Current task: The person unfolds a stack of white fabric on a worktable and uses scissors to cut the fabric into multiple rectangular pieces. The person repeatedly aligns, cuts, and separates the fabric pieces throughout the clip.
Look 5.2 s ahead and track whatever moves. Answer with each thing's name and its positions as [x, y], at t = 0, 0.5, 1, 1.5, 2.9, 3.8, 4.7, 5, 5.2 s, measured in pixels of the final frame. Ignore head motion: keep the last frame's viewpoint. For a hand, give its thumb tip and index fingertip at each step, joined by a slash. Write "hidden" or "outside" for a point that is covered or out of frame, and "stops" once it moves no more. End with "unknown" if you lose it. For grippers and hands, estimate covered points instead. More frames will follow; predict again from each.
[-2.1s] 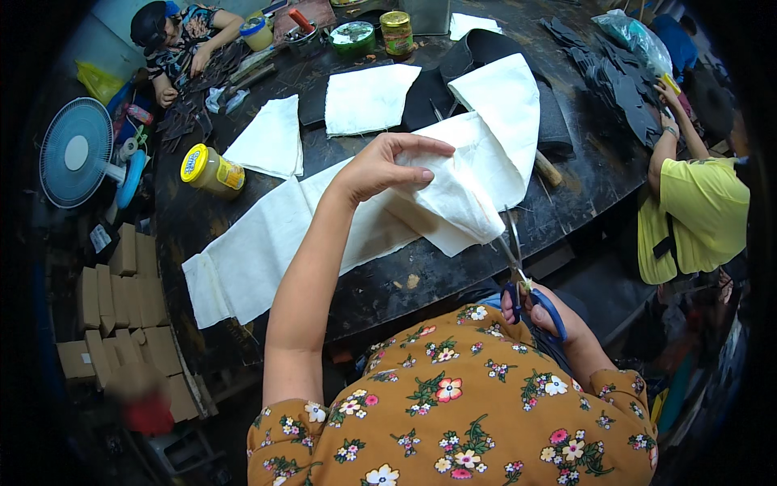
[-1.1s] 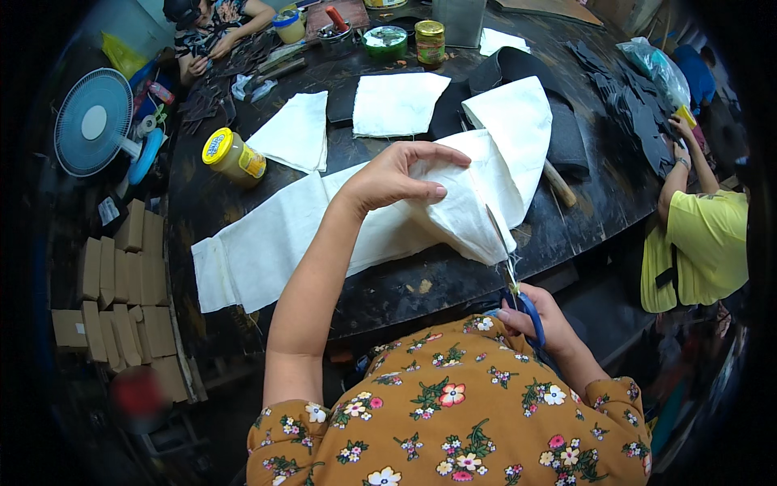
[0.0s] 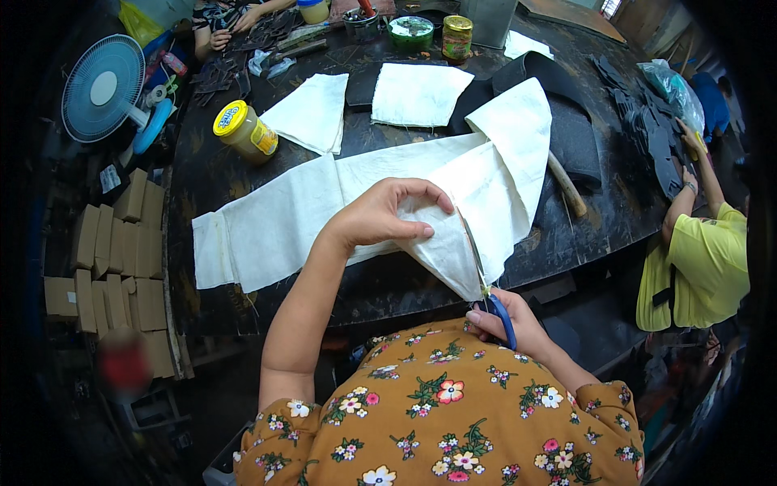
blue-handled scissors: [484, 289] [475, 272] [466, 254] [467, 252] [454, 256] [468, 235] [474, 237] [471, 227] [472, 208]
folded white fabric strip: [500, 176] [494, 187] [492, 183] [492, 181] [504, 152] stops
cut white fabric piece: hidden hidden hidden hidden [356, 153] [392, 174] [412, 199] stops
left hand: [436, 238]/[448, 212] [427, 250]/[447, 226] [427, 256]/[446, 229] [425, 250]/[445, 224] [382, 159]/[377, 129] [435, 191]/[415, 160] [436, 227]/[420, 195] [432, 237]/[415, 202] [428, 245]/[412, 208]
right hand: [469, 311]/[471, 315] [460, 295]/[458, 298] [452, 280]/[451, 285] [453, 278]/[448, 281] [477, 291]/[449, 294] [494, 255]/[451, 275] [473, 249]/[463, 267] [465, 236]/[457, 254] [469, 225]/[459, 240]

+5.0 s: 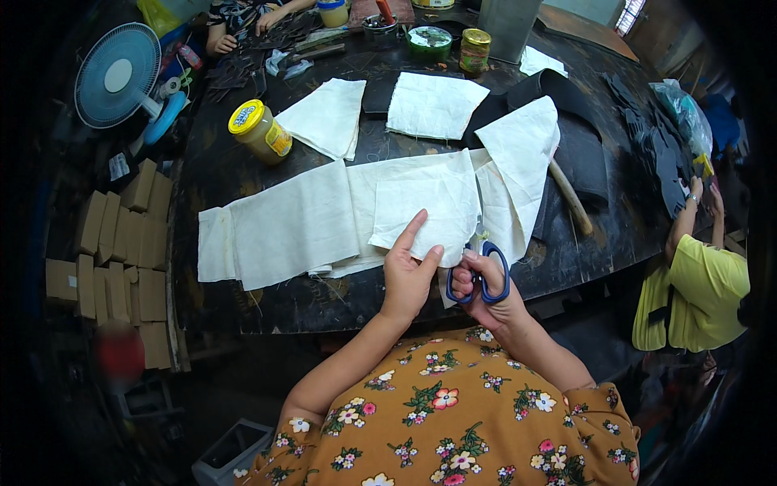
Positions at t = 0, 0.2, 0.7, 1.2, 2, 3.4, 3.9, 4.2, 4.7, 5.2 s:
blue-handled scissors: [480, 241] [482, 223] [486, 215] [494, 213] [513, 98] [481, 284] [479, 286] [471, 276] [458, 264] [454, 253]
folded white fabric strip: [517, 170] [517, 170] [517, 170] [517, 170] [488, 213] [424, 186] [418, 194] stops
cut white fabric piece: [424, 213] [422, 215] [428, 226] [387, 130] [329, 118] stops
left hand: [441, 249]/[426, 212] [436, 256]/[422, 218] [429, 270]/[419, 231] [361, 123]/[389, 101] [443, 217]/[432, 203] [308, 213]/[294, 193] [401, 231]/[392, 207] [416, 216]/[404, 204] [431, 226]/[417, 202] [433, 231]/[410, 197]
right hand: [474, 250]/[465, 267] [479, 239]/[468, 253] [479, 225]/[474, 241] [512, 220]/[488, 247] [522, 127]/[525, 109] [489, 301]/[479, 326] [490, 293]/[479, 324] [485, 289]/[473, 318] [457, 278]/[453, 300] [449, 273]/[455, 292]

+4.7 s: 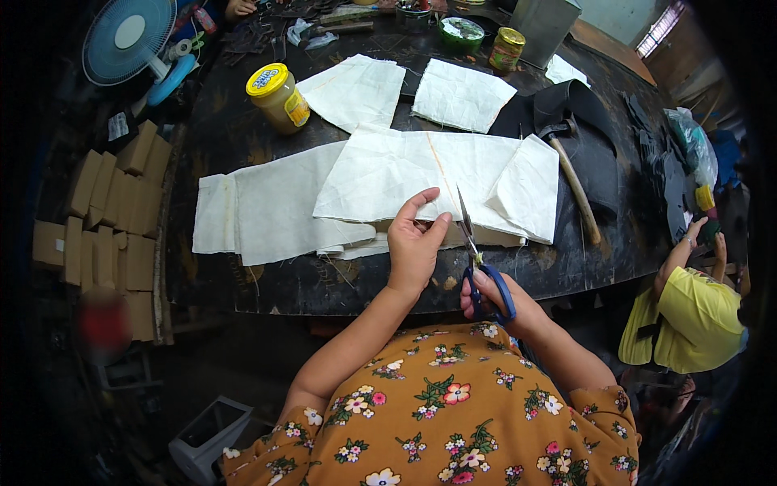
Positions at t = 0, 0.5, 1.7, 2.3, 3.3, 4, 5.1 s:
blue-handled scissors: [475, 258] [473, 246] [470, 210] [497, 198] [543, 261] [524, 260] [540, 230]
folded white fabric strip: [443, 180] [440, 180] [487, 170] [545, 181] stops
cut white fabric piece: hidden hidden [396, 185] [403, 188] [463, 176] [464, 177] [456, 195]
left hand: [450, 217]/[437, 190] [452, 222]/[432, 184] [445, 228]/[419, 185] [415, 204]/[390, 166] [453, 200]/[447, 172] [452, 199]/[447, 171] [440, 223]/[439, 189]
right hand: [472, 271]/[464, 293] [467, 266]/[469, 286] [458, 233]/[461, 246] [485, 219]/[480, 231] [566, 276]/[527, 296] [550, 270]/[515, 299] [574, 241]/[523, 264]

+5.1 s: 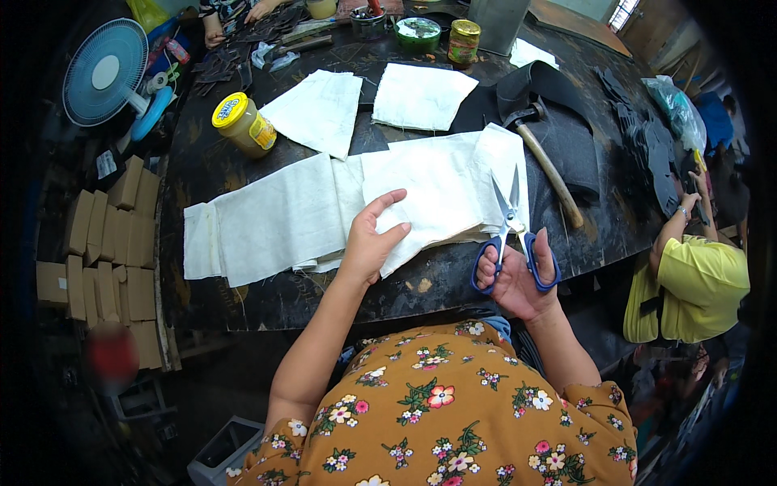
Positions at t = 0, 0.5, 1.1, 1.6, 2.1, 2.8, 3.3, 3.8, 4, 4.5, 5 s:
blue-handled scissors: [511, 221] [493, 267] [493, 263] [493, 240] [496, 237] [514, 217] [515, 219] [488, 190] [552, 180] [602, 167] [493, 167]
folded white fabric strip: [498, 164] [498, 164] [498, 164] [498, 164] [498, 164] [498, 164] [498, 164] [461, 176] [469, 180] [438, 196] [437, 196]
cut white fabric piece: [421, 197] [415, 191] [418, 193] [421, 207] [431, 219] [383, 174] [334, 104] [327, 108] stops
left hand: [410, 226]/[406, 193] [409, 214]/[400, 183] [409, 215]/[401, 184] [411, 235]/[409, 202] [413, 249]/[415, 214] [382, 180]/[378, 128] [346, 132]/[309, 111] [416, 166]/[405, 139] [417, 145]/[413, 134] [353, 187]/[342, 179] [377, 233]/[357, 196]
right hand: [549, 228]/[496, 258] [535, 272]/[488, 313] [534, 262]/[485, 305] [527, 249]/[484, 281] [512, 246]/[479, 273] [518, 236]/[503, 255] [510, 248]/[503, 257] [491, 215]/[504, 197] [532, 188]/[544, 185] [578, 170]/[587, 174] [496, 188]/[508, 179]

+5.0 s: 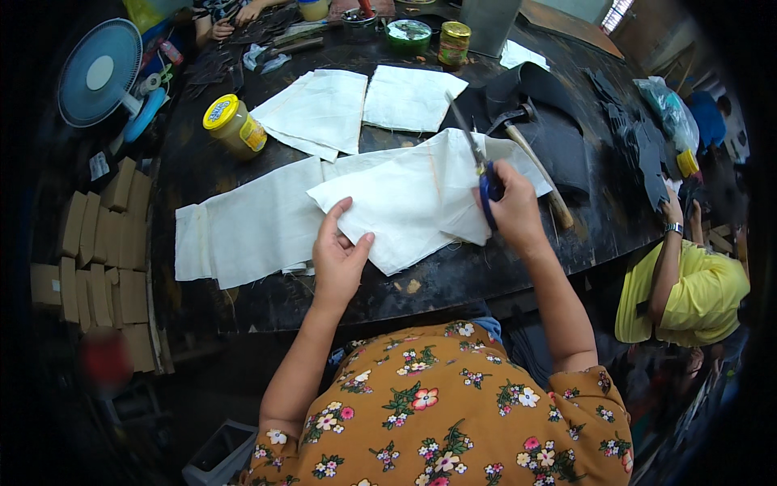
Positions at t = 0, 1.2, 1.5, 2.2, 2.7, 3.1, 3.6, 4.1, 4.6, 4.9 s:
blue-handled scissors: [482, 168] [454, 282] [442, 281] [445, 268] [443, 242] [442, 219] [437, 193] [483, 165] [474, 206] [466, 251]
folded white fabric strip: [425, 197] [404, 197] [396, 198] [393, 193] [439, 179] [455, 172] [489, 171] stops
cut white fabric piece: hidden hidden hidden hidden [370, 217] [370, 220] [375, 225] [379, 168] [387, 165] [386, 161]
left hand: [366, 235]/[346, 197] [420, 257]/[423, 231] [422, 262]/[428, 230] [417, 265]/[425, 233] [418, 280]/[422, 240] [412, 287]/[423, 246] [405, 293]/[420, 256] [333, 211]/[315, 185] [401, 177]/[403, 152] [404, 165]/[407, 143]
right hand: [485, 188]/[497, 180] [459, 296]/[443, 316] [435, 294]/[430, 315] [431, 286]/[433, 305] [430, 255]/[431, 275] [429, 235]/[431, 251] [421, 202]/[426, 223] [442, 194]/[452, 181] [453, 240]/[454, 238] [475, 290]/[458, 291]

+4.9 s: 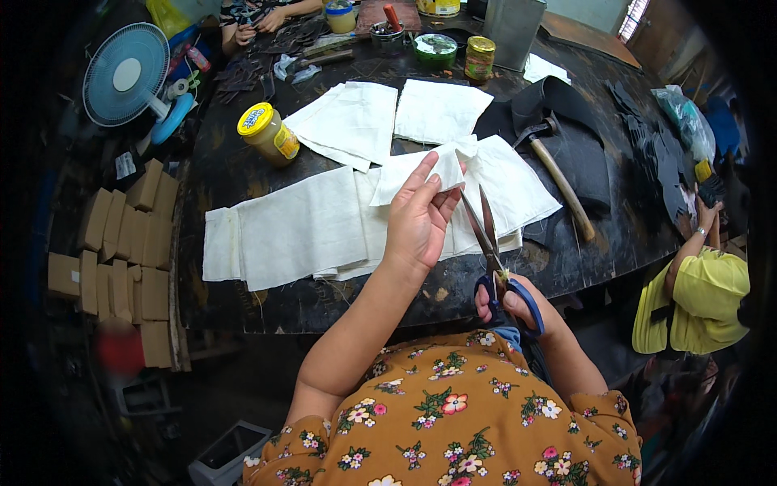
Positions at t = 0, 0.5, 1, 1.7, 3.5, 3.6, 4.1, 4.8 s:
blue-handled scissors: [493, 260] [493, 248] [499, 252] [498, 236] [542, 224] [551, 231] [503, 169] [531, 164]
folded white fabric strip: [510, 185] [510, 185] [510, 185] [510, 185] [500, 191] [500, 189] [437, 226] [457, 183]
cut white fabric piece: [419, 173] [434, 183] [446, 195] [452, 208] [350, 118] stops
left hand: [435, 177]/[438, 156] [466, 205]/[448, 173] [472, 231]/[452, 197] [458, 247]/[443, 208] [459, 176]/[447, 151] [461, 174]/[450, 136] [431, 165]/[472, 129] [453, 202]/[461, 179]
right hand: [501, 298]/[484, 299] [508, 273]/[475, 285] [495, 275]/[482, 291] [487, 247]/[483, 256] [553, 245]/[530, 260] [539, 258]/[537, 256] [478, 204]/[493, 178] [503, 187]/[503, 189]

